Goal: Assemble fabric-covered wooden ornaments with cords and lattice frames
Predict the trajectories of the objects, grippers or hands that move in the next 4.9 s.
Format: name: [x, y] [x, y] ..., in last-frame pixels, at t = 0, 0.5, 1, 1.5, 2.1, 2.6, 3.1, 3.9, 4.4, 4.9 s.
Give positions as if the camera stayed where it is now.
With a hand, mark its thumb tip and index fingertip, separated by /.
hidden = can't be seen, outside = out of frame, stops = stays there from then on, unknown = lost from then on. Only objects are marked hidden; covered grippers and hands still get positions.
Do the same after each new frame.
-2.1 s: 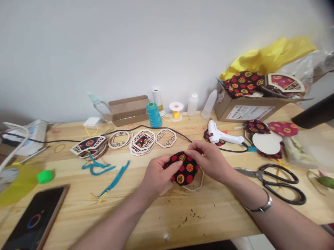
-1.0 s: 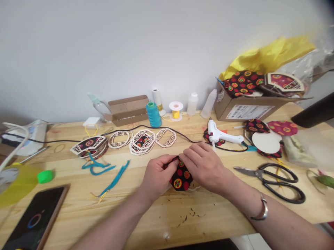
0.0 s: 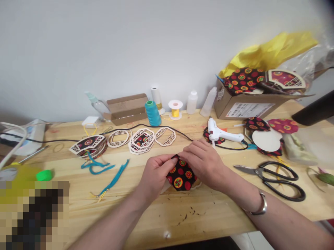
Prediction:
black patterned fabric piece: [182, 174] [183, 174] [176, 166] [182, 174] [181, 176] [172, 165] [182, 174] [179, 164] [182, 169] [182, 173]
left hand: [181, 159]/[185, 155] [182, 159]/[187, 159] [178, 155]/[182, 152] [181, 159]/[186, 156] [181, 159]/[183, 168] [172, 152]/[175, 159] [178, 154]/[182, 162] [178, 158]/[181, 158] [177, 157]/[180, 153] [178, 161]/[184, 156]
right hand: [183, 157]/[180, 158] [185, 152]/[184, 157] [182, 192]/[189, 198] [184, 155]/[181, 158] [184, 155]/[182, 160] [179, 176]/[181, 184] [183, 157]/[177, 150] [183, 152]/[179, 149] [187, 151]/[183, 153] [185, 157]/[180, 158]

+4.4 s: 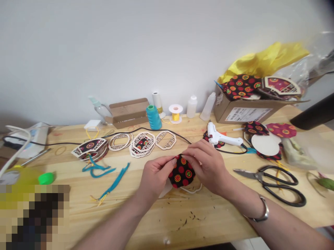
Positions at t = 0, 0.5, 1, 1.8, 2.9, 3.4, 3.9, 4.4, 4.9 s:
black patterned fabric piece: [182, 172] [182, 177] [183, 178] [185, 175] [182, 177] [179, 166] [178, 175] stops
left hand: [177, 161]/[180, 156] [178, 165]/[184, 159] [178, 165]/[186, 161] [180, 163]/[184, 160] [181, 166]/[186, 161] [174, 156]/[175, 153] [181, 162]/[181, 156] [178, 160]/[180, 154] [179, 163]/[183, 161]
right hand: [187, 154]/[183, 156] [185, 160]/[180, 161] [185, 161]/[182, 164] [191, 148]/[188, 154] [188, 155]/[184, 160] [192, 144]/[191, 149] [184, 157]/[184, 164] [185, 157]/[180, 160] [183, 163]/[180, 164]

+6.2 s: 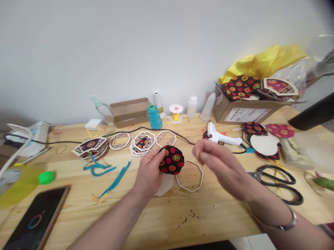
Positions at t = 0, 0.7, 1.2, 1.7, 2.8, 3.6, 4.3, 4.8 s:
black patterned fabric piece: [172, 160] [178, 165] [183, 169] [173, 160] [161, 193] [148, 195] [173, 197] [159, 180]
thin wooden outline frame: [189, 176] [189, 176] [189, 176] [189, 176] [188, 177] [182, 155] stops
plain wooden backing plate: [164, 183] [164, 183] [164, 183] [164, 183] [164, 183] [157, 179] [182, 185] [181, 192]
left hand: [169, 149]/[172, 148] [201, 207]/[203, 177] [184, 161]/[189, 162] [174, 153]/[176, 149] [161, 185]/[164, 180] [150, 187]/[152, 180] [174, 191]/[179, 185] [154, 175]/[157, 168]
right hand: [201, 151]/[200, 160] [195, 158]/[192, 169] unknown

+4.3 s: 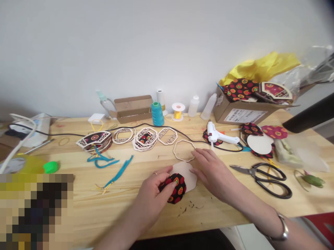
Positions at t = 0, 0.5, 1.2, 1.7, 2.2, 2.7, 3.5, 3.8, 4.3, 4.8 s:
black patterned fabric piece: [175, 188] [162, 172] [170, 190] [168, 188] [156, 169] [176, 171] [185, 176] [183, 182] [185, 190] [187, 188]
thin wooden outline frame: [184, 151] [184, 151] [183, 153] [170, 137] stops
plain wooden backing plate: [185, 176] [184, 181] [184, 181] [184, 181] [183, 182] [187, 164] stops
left hand: [176, 182]/[180, 178] [158, 167]/[160, 161] [172, 181]/[176, 182] [170, 181]/[174, 181] [153, 165]/[152, 161] [171, 166]/[173, 158] [179, 173]/[180, 167] [183, 176]/[184, 168] [187, 180]/[191, 174] [188, 184]/[193, 179]
right hand: [194, 167]/[192, 153] [190, 157]/[189, 145] [197, 149]/[195, 153] [180, 136]/[184, 144] [186, 198]/[179, 168] [189, 164]/[183, 159] [191, 166]/[190, 167] [188, 177]/[182, 172] [187, 178]/[181, 176] [196, 167]/[190, 170]

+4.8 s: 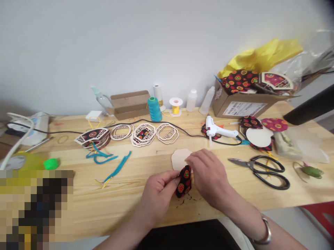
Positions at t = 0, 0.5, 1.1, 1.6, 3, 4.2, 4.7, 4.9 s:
black patterned fabric piece: [184, 181] [175, 169] [182, 182] [182, 182] [180, 182] [173, 172] [148, 172] [145, 166]
left hand: [184, 177]/[190, 172] [169, 167]/[170, 160] [181, 172]/[179, 161] [181, 170]/[182, 168] [173, 172]/[176, 171] [168, 163]/[174, 159] [151, 158]/[148, 146] [147, 159]/[144, 144]
right hand: [193, 160]/[187, 164] [197, 208]/[185, 215] [186, 172]/[187, 180] [191, 165]/[187, 167] [214, 147]/[212, 152] [198, 182]/[196, 186] [228, 160]/[225, 161] [241, 147]/[237, 145]

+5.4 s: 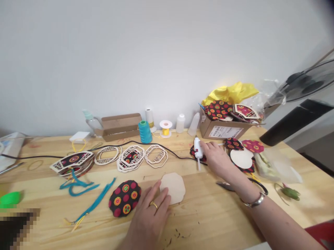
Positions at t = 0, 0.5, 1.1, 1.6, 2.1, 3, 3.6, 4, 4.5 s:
white hot glue gun: [199, 149] [209, 143] [208, 163] [213, 159] [207, 165] [225, 144] [217, 151] stops
black power cord: [165, 147] [165, 147] [162, 156] [166, 154] [166, 154] [166, 153] [167, 153] [173, 157] [181, 156]
left hand: [164, 206]/[171, 197] [163, 205]/[169, 199] [163, 203]/[168, 196] [142, 188]/[156, 179] [154, 162]/[160, 161] [129, 150]/[132, 147] [123, 142]/[127, 142] [134, 144]/[138, 142] [145, 144]/[148, 144]
right hand: [210, 152]/[200, 143] [212, 148]/[208, 139] [202, 169]/[197, 160] [208, 161]/[207, 158] [205, 162]/[200, 160] [214, 145]/[218, 148] [209, 150]/[211, 148] stops

